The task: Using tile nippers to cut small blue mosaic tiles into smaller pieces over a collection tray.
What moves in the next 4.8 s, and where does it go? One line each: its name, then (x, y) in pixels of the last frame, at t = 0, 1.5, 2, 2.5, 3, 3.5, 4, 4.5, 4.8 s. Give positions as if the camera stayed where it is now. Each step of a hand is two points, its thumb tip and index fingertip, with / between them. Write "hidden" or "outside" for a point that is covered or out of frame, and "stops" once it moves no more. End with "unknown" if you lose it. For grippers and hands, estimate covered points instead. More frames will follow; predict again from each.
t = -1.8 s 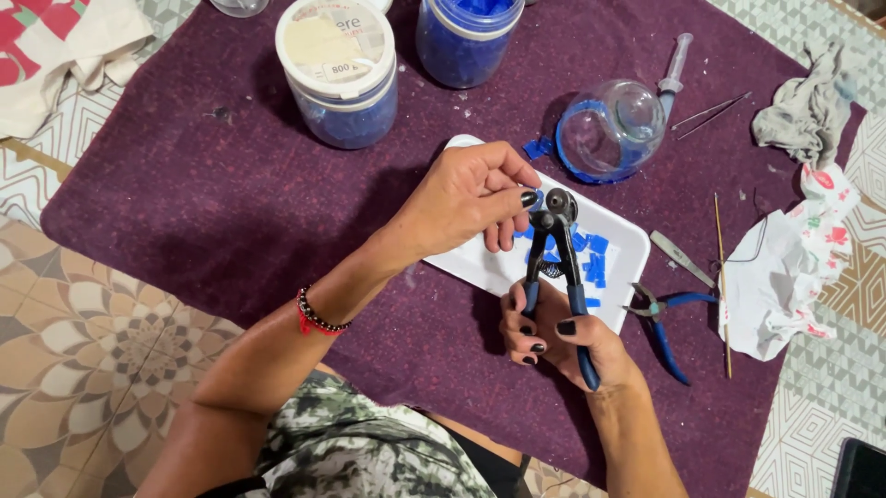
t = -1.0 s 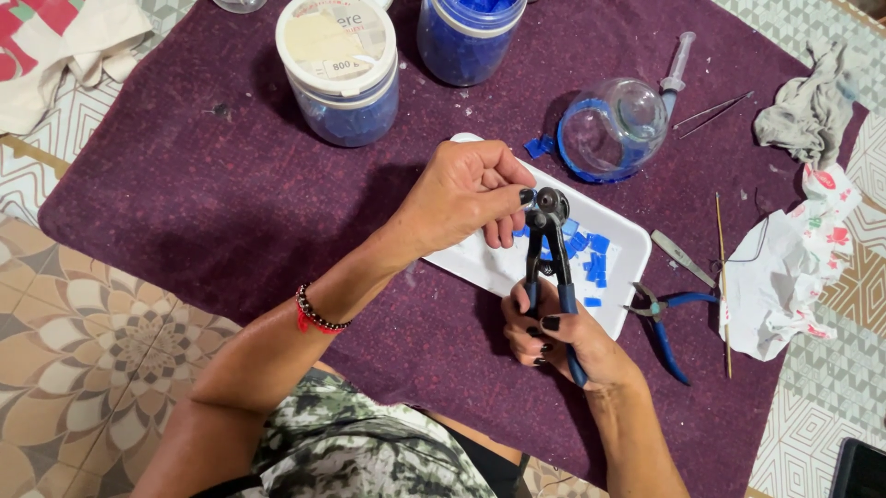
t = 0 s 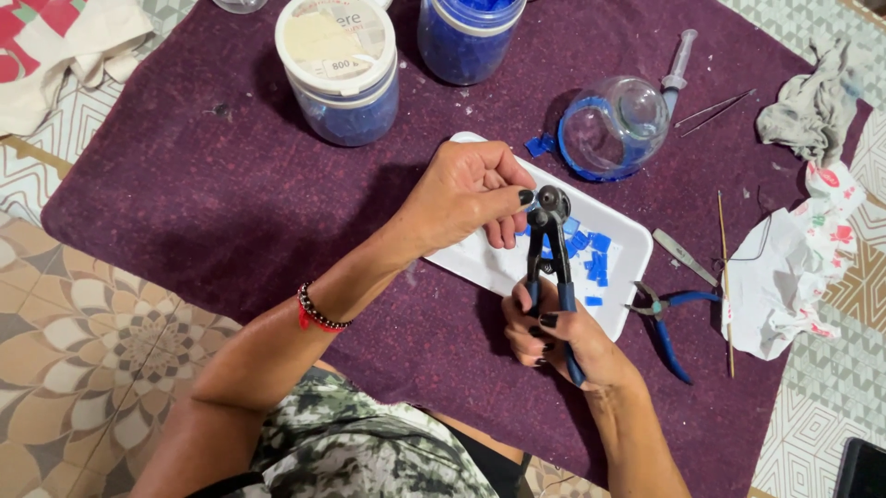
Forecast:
black tile nippers with blue handles: (551, 266) (552, 270) (553, 269) (553, 273) (552, 271) (553, 270) (550, 267) (571, 255) (564, 255)
small blue mosaic tile: (533, 201) (535, 202) (528, 205) (531, 208) (533, 203) (532, 201) (529, 202) (533, 186) (529, 178)
left hand: (526, 198)/(532, 188) (527, 199)/(536, 189) (522, 199)/(534, 190) (526, 202)/(536, 191) (526, 200)/(535, 190) (523, 198)/(534, 190) (520, 197)/(531, 189) (520, 184)/(535, 173) (518, 187)/(546, 166)
right hand: (543, 324)/(520, 303) (554, 348)/(504, 306) (545, 333)/(521, 312) (564, 350)/(509, 310) (554, 344)/(508, 308) (558, 336)/(513, 305) (544, 328)/(517, 308) (576, 312)/(540, 292) (572, 315)/(534, 291)

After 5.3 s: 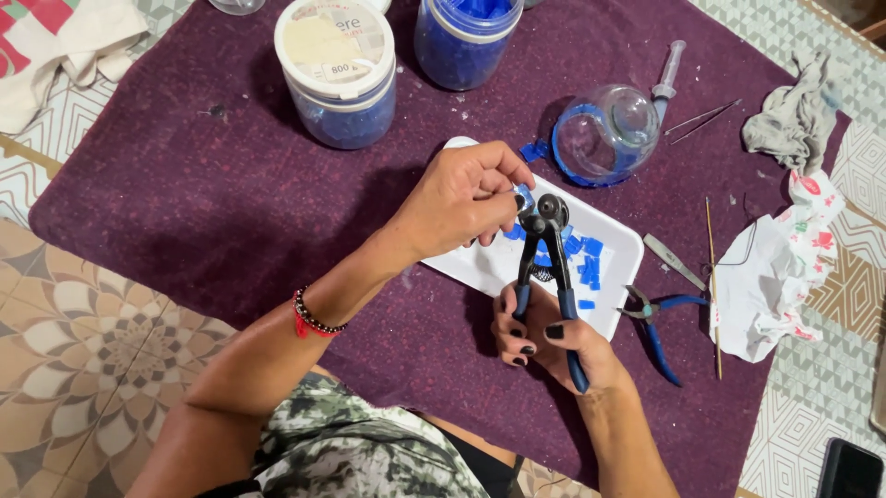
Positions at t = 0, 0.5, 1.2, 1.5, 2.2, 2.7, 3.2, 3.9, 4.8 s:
right hand: (549, 343)/(507, 307) (545, 344)/(504, 308) (531, 332)/(505, 306) (533, 334)/(508, 307) (530, 337)/(506, 308) (526, 341)/(507, 310) (538, 349)/(500, 312) (534, 344)/(504, 313) (553, 323)/(514, 295)

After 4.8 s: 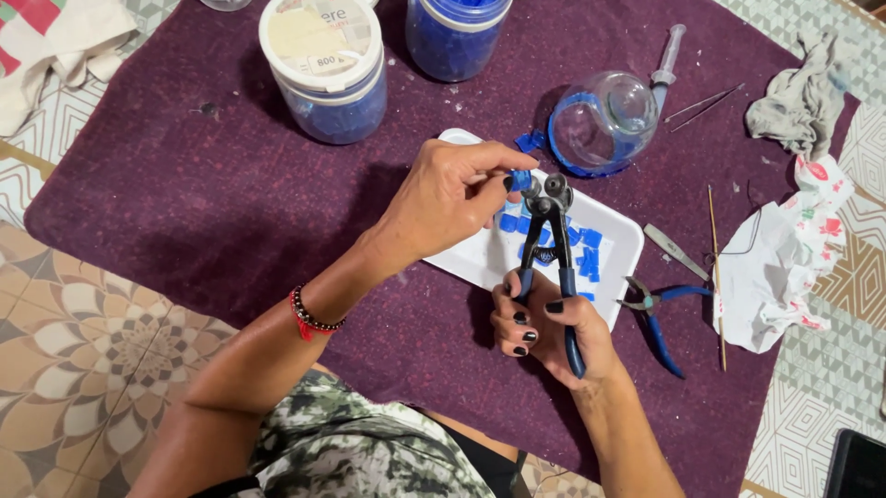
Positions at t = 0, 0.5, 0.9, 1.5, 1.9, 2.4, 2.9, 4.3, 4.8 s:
small blue mosaic tile: (521, 180) (521, 187) (521, 188) (521, 198) stops
left hand: (502, 179)/(535, 166) (505, 186)/(533, 174) (506, 188)/(521, 180) (508, 197)/(519, 183) stops
right hand: (550, 315)/(510, 288) (543, 318)/(505, 291) (544, 325)/(505, 293) (541, 340)/(498, 303) (534, 336)/(499, 303) (540, 335)/(503, 305) (535, 341)/(498, 305) (537, 334)/(505, 304) (536, 344)/(496, 303)

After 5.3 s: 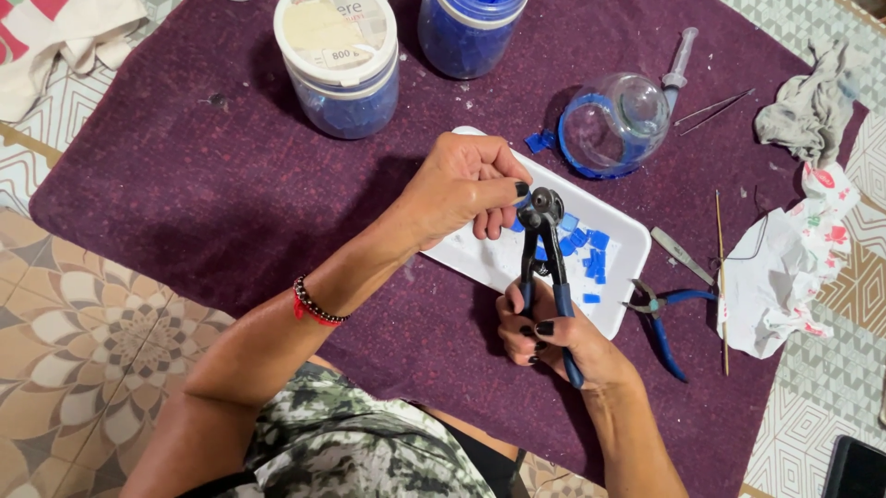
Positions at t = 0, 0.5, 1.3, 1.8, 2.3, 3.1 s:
right hand: (539, 335)/(510, 307) (534, 330)/(513, 305) (558, 318)/(525, 300) (550, 338)/(506, 301) (543, 335)/(509, 307) (541, 344)/(506, 305)

